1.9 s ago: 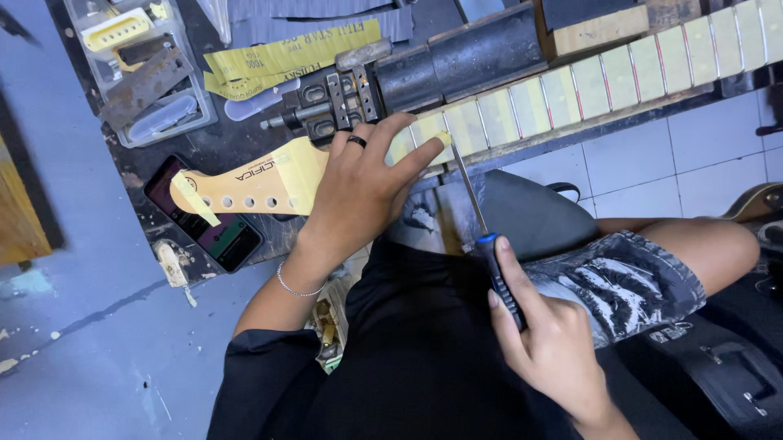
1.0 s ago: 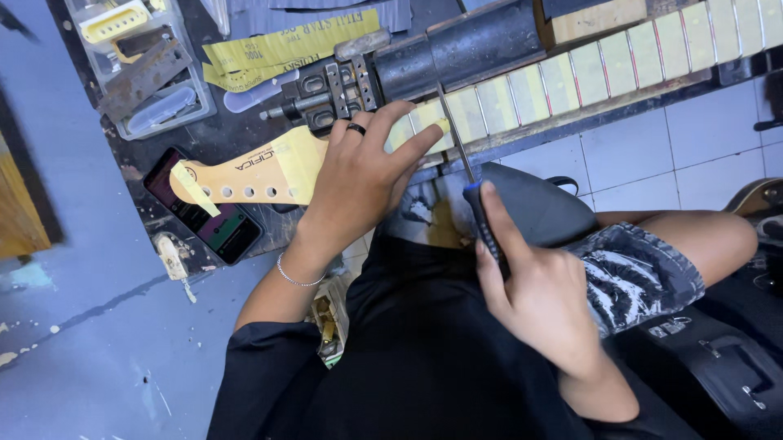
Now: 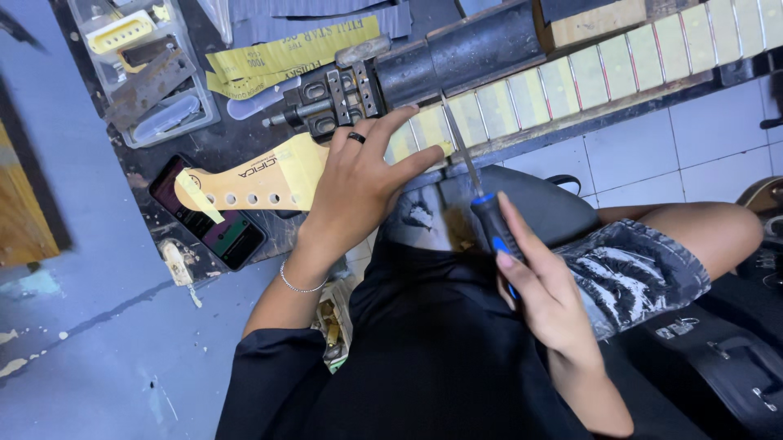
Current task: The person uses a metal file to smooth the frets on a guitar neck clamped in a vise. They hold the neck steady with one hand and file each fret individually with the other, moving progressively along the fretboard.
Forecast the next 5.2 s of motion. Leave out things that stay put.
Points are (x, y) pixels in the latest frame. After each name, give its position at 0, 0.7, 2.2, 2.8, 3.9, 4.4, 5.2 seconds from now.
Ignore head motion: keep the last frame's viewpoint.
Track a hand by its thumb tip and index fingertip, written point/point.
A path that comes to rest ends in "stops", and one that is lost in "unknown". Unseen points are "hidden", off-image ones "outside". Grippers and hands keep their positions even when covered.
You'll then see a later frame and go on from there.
metal file with black and blue handle: (482, 198) (477, 212) (477, 226) (469, 200) (471, 226) (458, 185) (470, 218)
left hand: (405, 156)/(438, 151) (417, 156)/(426, 142) (413, 158)/(432, 145) (418, 155)/(434, 139) (414, 159)/(430, 140) stops
right hand: (501, 255)/(501, 197) (487, 266)/(495, 208) (481, 285)/(490, 237) (475, 262)/(484, 208) (471, 287)/(469, 238) (464, 251)/(464, 197) (469, 277)/(476, 227)

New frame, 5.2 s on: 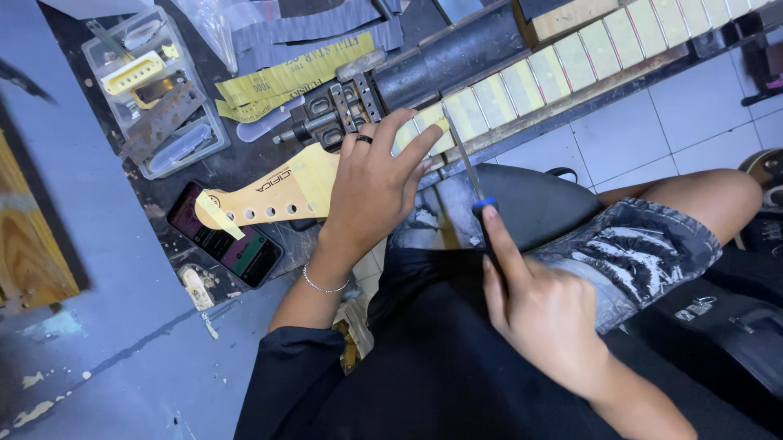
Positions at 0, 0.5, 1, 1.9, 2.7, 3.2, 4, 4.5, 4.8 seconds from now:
metal file with black and blue handle: (483, 204) (476, 187) (473, 180) (487, 202) (494, 217) (489, 215) (475, 172) (501, 222) (495, 181)
left hand: (420, 158)/(434, 132) (421, 155)/(438, 135) (424, 157)/(439, 138) (424, 152)/(440, 135) (424, 153)/(442, 135) (417, 155)/(442, 146) stops
right hand: (489, 261)/(490, 211) (484, 242)/(485, 192) (480, 238)/(483, 187) (499, 261)/(501, 207) (506, 275)/(511, 224) (501, 268)/(503, 226) (493, 228)/(492, 175) (524, 276)/(519, 226) (523, 229)/(514, 178)

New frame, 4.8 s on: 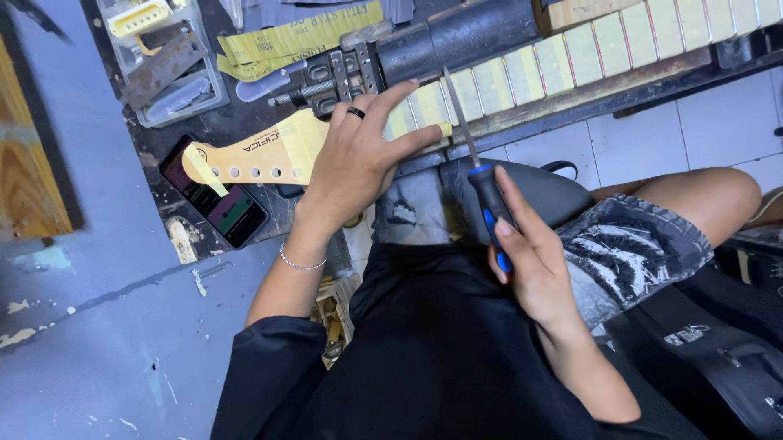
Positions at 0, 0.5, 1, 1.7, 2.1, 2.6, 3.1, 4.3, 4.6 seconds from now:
metal file with black and blue handle: (478, 170) (470, 167) (472, 175) (485, 191) (471, 162) (474, 175) (476, 185) (473, 158) (479, 185)
left hand: (396, 133)/(434, 129) (412, 135)/(436, 129) (407, 133)/(439, 127) (401, 129)/(436, 125) (409, 132)/(438, 124) (392, 132)/(438, 123) (396, 131)/(438, 121) (389, 137)/(432, 111) (403, 131)/(433, 110)
right hand: (500, 222)/(499, 170) (487, 219)/(490, 168) (486, 229)/(490, 177) (507, 242)/(505, 192) (489, 217)/(491, 163) (488, 233)/(489, 179) (487, 243)/(489, 190) (498, 210)/(494, 159) (501, 237)/(499, 183)

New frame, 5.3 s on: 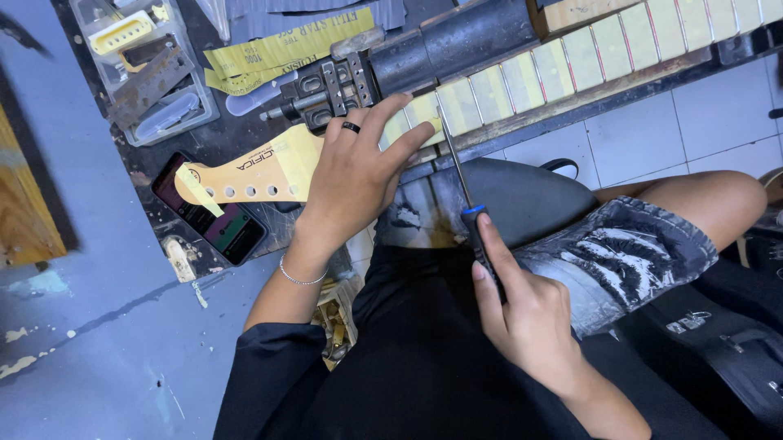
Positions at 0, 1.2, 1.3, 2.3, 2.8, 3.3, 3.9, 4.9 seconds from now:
metal file with black and blue handle: (472, 210) (473, 209) (473, 207) (471, 217) (470, 216) (462, 185) (470, 206) (470, 210)
right hand: (481, 270)/(487, 222) (479, 268)/(487, 212) (480, 269)/(488, 214) (475, 275)/(477, 227) (472, 272)/(471, 226) (464, 241)/(465, 192) (475, 268)/(484, 215) (476, 270)/(484, 220)

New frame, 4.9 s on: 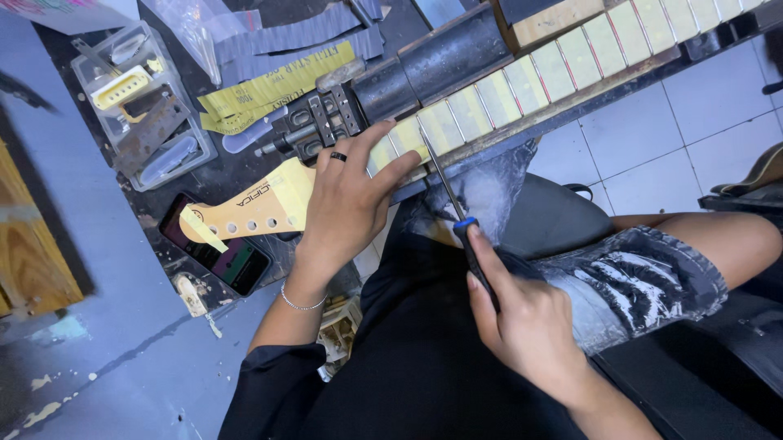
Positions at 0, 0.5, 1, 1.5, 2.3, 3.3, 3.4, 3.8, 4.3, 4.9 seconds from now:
metal file with black and blue handle: (464, 222) (470, 233) (477, 232) (475, 239) (478, 226) (483, 232) (484, 242) (483, 223) (483, 221) (486, 239)
left hand: (390, 171)/(411, 154) (384, 172)/(413, 157) (374, 172)/(418, 158) (382, 169)/(417, 158) (377, 174)/(417, 163) (381, 169)/(424, 163) stops
right hand: (476, 280)/(477, 232) (482, 289)/(484, 242) (494, 289)/(493, 241) (487, 295)/(490, 250) (495, 285)/(496, 236) (512, 284)/(504, 238) (511, 294)/(504, 246) (513, 272)/(504, 223) (518, 268)/(507, 218) (515, 289)/(507, 241)

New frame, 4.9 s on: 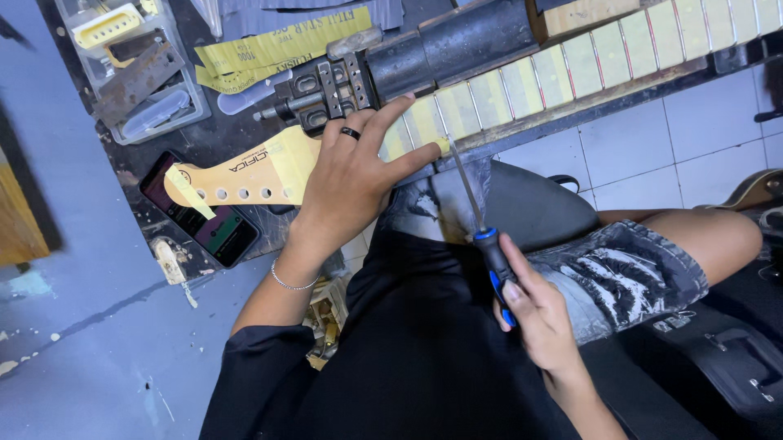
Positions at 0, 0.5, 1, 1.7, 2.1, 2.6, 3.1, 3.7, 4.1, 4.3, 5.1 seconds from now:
metal file with black and blue handle: (485, 233) (489, 225) (487, 216) (477, 205) (483, 215) (483, 218) (480, 209) (468, 170) (462, 157) (489, 205) (500, 233)
left hand: (387, 148)/(434, 146) (386, 148)/(434, 144) (376, 156)/(434, 136) (385, 155)/(432, 133) (379, 159)/(429, 132) (379, 158)/(429, 131) (377, 163)/(430, 131) (382, 155)/(430, 128) (384, 154)/(429, 125) (400, 146)/(419, 116) (420, 156)/(413, 96)
right hand: (508, 287)/(505, 237) (517, 279)/(509, 231) (522, 268)/(510, 218) (497, 265)/(491, 211) (511, 267)/(504, 219) (507, 276)/(502, 228) (504, 266)/(499, 215) (500, 218)/(490, 167) (499, 202)/(488, 155) (528, 252)/(512, 203) (496, 281)/(514, 239)

